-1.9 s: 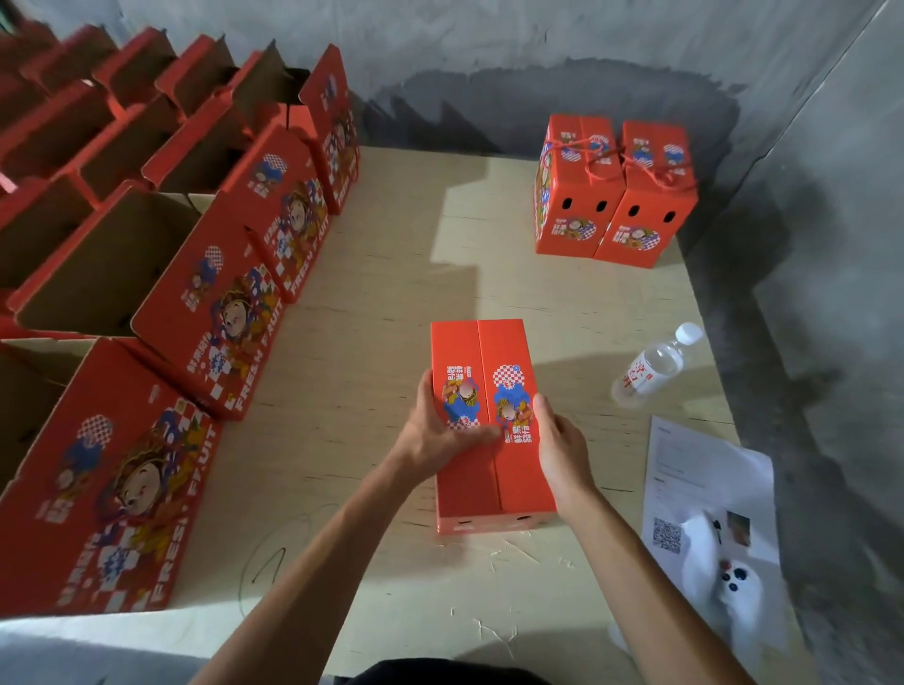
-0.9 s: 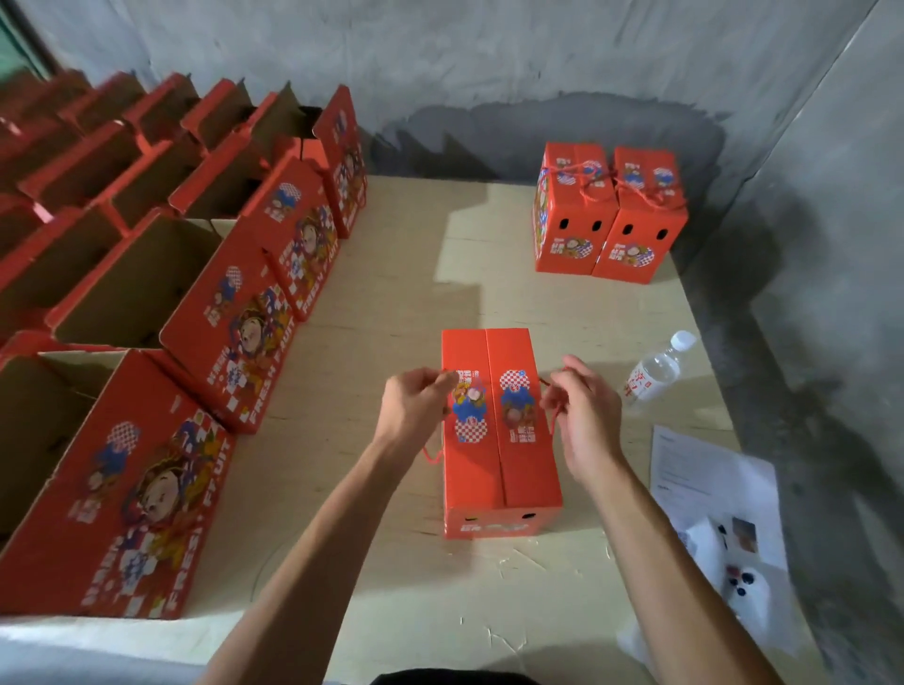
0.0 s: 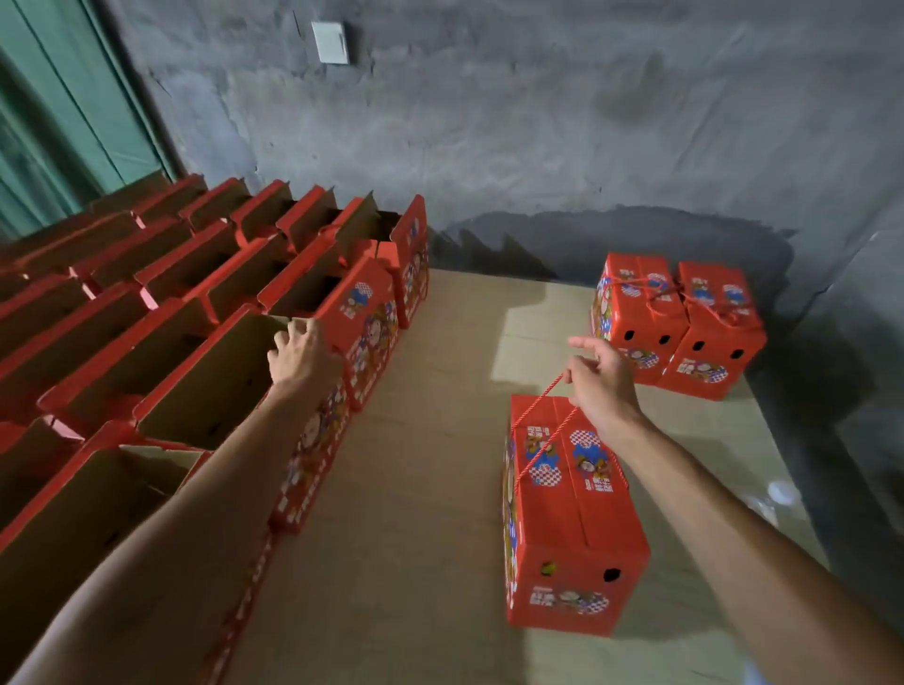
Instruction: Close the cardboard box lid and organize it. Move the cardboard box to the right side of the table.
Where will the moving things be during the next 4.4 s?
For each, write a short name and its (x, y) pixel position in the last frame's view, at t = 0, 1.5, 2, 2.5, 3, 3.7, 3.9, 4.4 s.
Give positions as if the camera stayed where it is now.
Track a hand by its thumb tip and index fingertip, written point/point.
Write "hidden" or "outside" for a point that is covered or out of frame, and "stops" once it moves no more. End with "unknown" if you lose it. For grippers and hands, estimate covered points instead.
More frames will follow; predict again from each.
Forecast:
red printed fruit box with rope handles: (568, 511) (577, 310) stops
red printed fruit box with rope handles: (247, 403) (393, 440) (524, 548) (537, 568) (533, 565) (533, 578) stops
left hand: (335, 358)/(315, 325) (492, 428)/(478, 434) (642, 597)/(640, 584) (516, 530)/(511, 548) (476, 546)/(423, 511) (505, 570)/(479, 512) (500, 563)/(509, 542) (526, 531)/(508, 470)
right hand: (573, 363)/(570, 338) (520, 345)/(528, 343) (599, 478)/(630, 476) (662, 498)/(641, 485) (612, 514)/(621, 493) (594, 546)/(616, 512) (597, 568)/(598, 498) (610, 560)/(593, 504)

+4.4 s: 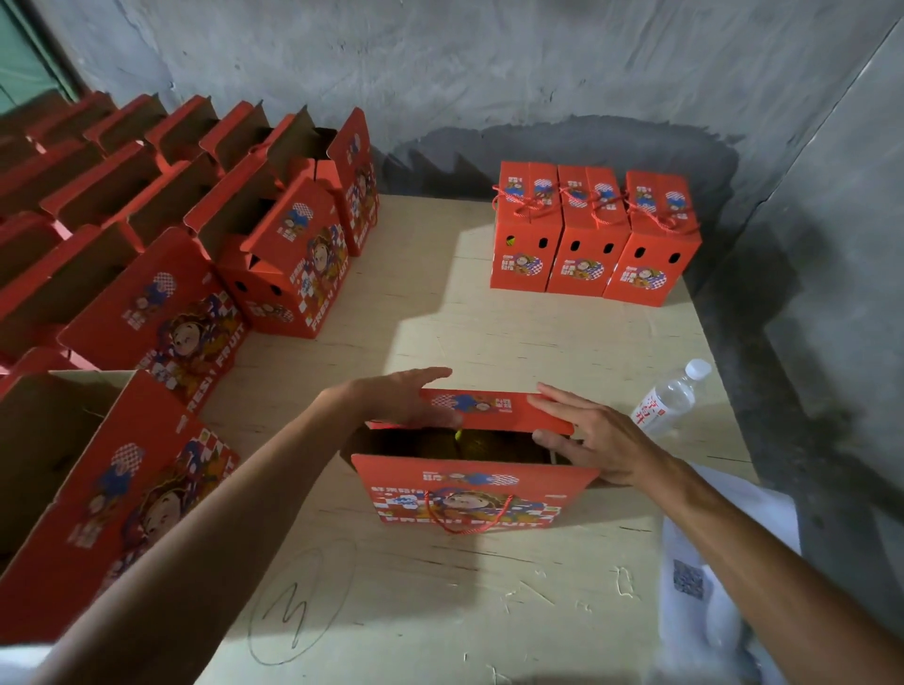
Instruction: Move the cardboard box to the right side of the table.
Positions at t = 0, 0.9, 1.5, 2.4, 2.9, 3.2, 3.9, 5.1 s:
left hand: (463, 418)/(451, 372) (457, 442)/(461, 384) (450, 447)/(460, 381) (393, 413)/(406, 432) (406, 455)/(412, 446) (416, 446)/(405, 383) (420, 439)/(411, 379) (429, 436)/(410, 376)
right hand: (538, 434)/(527, 392) (535, 431)/(544, 396) (530, 445)/(527, 439) (532, 454)/(536, 438) (529, 453)/(530, 440) (510, 444)/(508, 392) (489, 438)/(512, 388) (506, 433)/(546, 424)

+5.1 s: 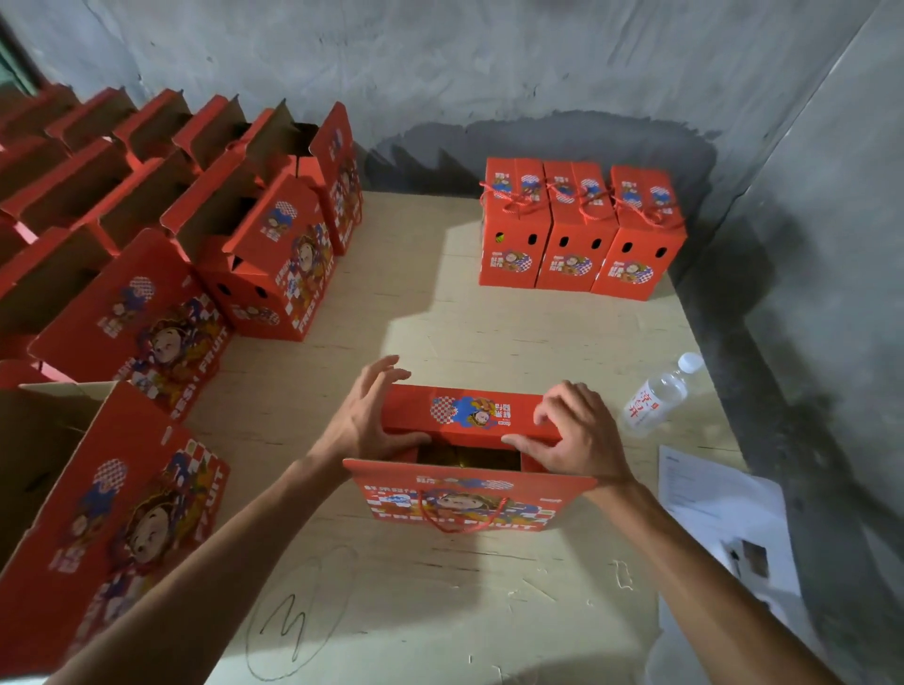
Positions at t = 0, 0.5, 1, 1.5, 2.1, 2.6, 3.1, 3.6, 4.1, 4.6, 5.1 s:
left hand: (429, 439)/(407, 378) (399, 416)/(398, 423) (444, 469)/(419, 422) (470, 474)/(433, 413) (476, 488)/(447, 416) (475, 490)/(447, 422) (451, 425)/(444, 428) (428, 422)/(393, 434) (409, 408)/(390, 426) (416, 411)/(390, 410) (421, 417)/(387, 415)
right hand: (507, 432)/(546, 421) (571, 460)/(547, 450) (588, 442)/(553, 447) (525, 415)/(538, 421) (476, 427)/(496, 432) (478, 422)/(491, 429) (479, 424)/(490, 426) (477, 424)/(495, 431) (484, 427)/(505, 437) (516, 429)/(520, 436) (513, 430)/(530, 432)

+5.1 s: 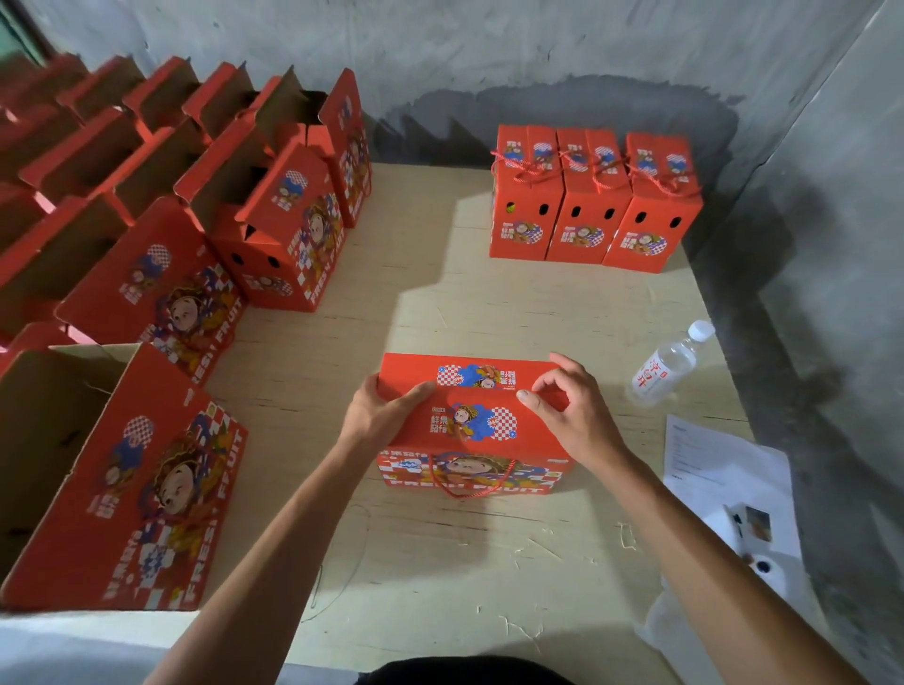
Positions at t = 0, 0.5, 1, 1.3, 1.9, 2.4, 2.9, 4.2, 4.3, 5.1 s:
red printed fruit box with rope handles: (473, 422) (496, 426) (483, 429) (441, 416) (466, 407) (465, 407) (459, 412) (457, 422) (457, 421) (457, 430)
left hand: (431, 380)/(398, 380) (480, 346)/(445, 333) (504, 406)/(429, 356) (423, 351)/(458, 322) (433, 348)/(432, 329) (415, 364)/(418, 348) (433, 407)/(435, 365) (406, 394)/(396, 398) (384, 378)/(377, 387) (409, 405)/(380, 383)
right hand: (522, 393)/(538, 396) (505, 377)/(552, 367) (517, 382)/(541, 407) (486, 386)/(507, 389) (453, 403)/(484, 386) (441, 409)/(461, 385) (482, 391)/(493, 422) (538, 393)/(573, 425) (528, 399)/(566, 421) (516, 412)/(541, 382)

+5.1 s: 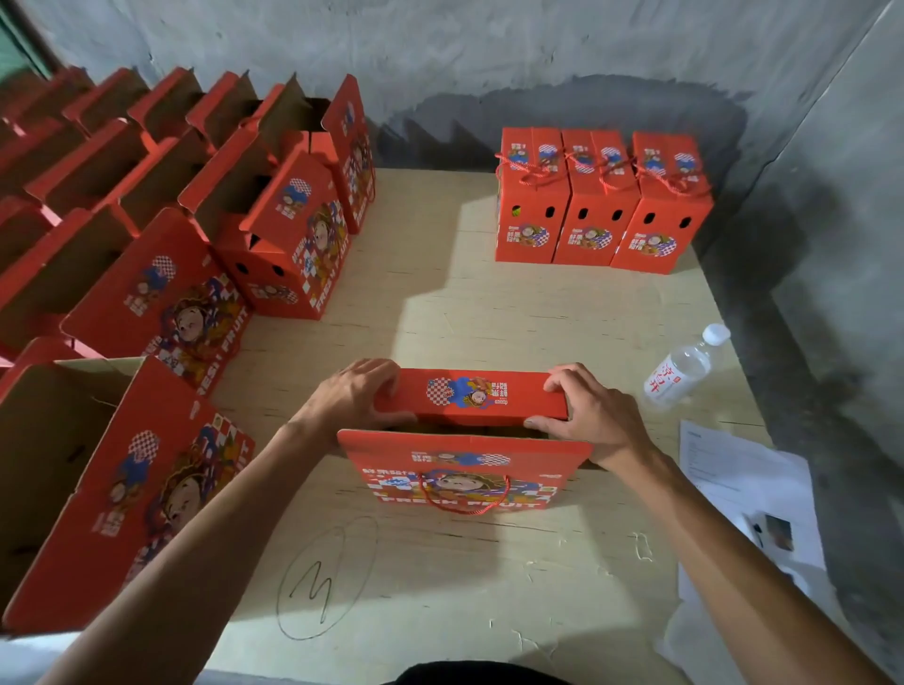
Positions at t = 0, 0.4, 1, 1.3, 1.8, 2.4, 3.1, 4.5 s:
red printed fruit box with rope handles: (466, 441) (472, 403) (467, 384) (467, 379) (471, 396) (469, 395) (471, 397) (468, 405)
left hand: (417, 416)/(387, 393) (453, 412)/(409, 392) (430, 349)/(431, 375) (458, 364)/(444, 380) (458, 364)/(444, 399) (436, 367)/(401, 324) (414, 365)/(415, 355) (418, 364)/(383, 344)
right hand: (526, 421)/(552, 390) (610, 317)/(615, 354) (441, 436)/(472, 404) (436, 447)/(475, 389) (572, 354)/(600, 336) (519, 383)/(524, 382) (533, 371)/(532, 367) (510, 379)/(557, 353)

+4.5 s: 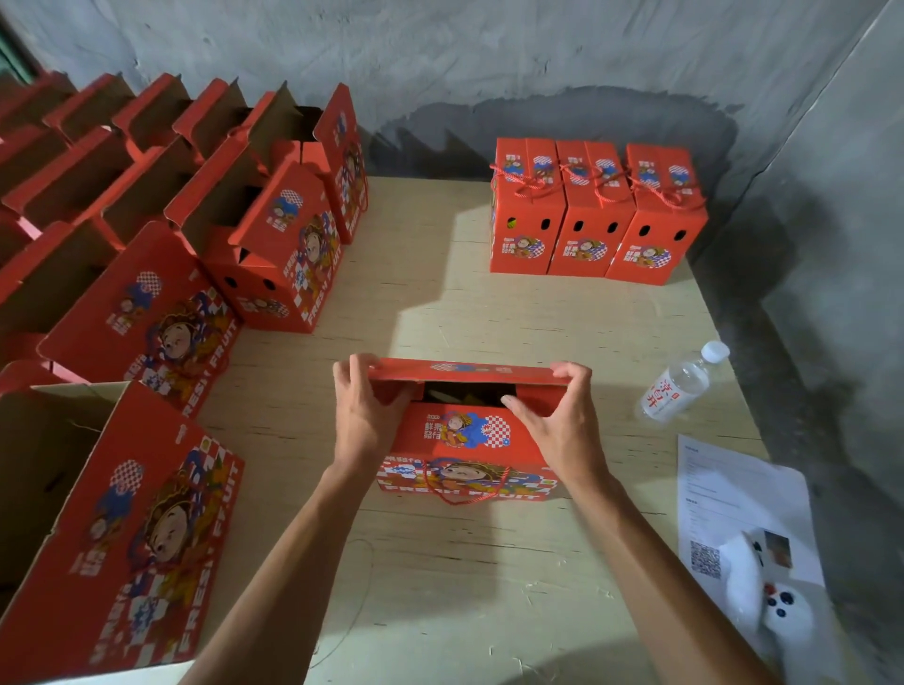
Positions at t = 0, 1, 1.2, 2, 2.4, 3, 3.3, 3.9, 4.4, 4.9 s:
left hand: (416, 386)/(379, 365) (441, 398)/(439, 351) (438, 397)/(438, 349) (400, 401)/(411, 371) (376, 400)/(388, 379) (408, 405)/(394, 403) (413, 426)/(399, 417) (363, 404)/(398, 391) (421, 420)/(422, 398) (475, 421)/(482, 392)
right hand: (510, 401)/(557, 374) (524, 404)/(525, 371) (528, 402)/(525, 369) (535, 410)/(533, 376) (548, 406)/(544, 376) (506, 405)/(549, 413) (511, 424)/(544, 432) (563, 405)/(561, 398) (556, 417)/(555, 402) (544, 391)/(559, 389)

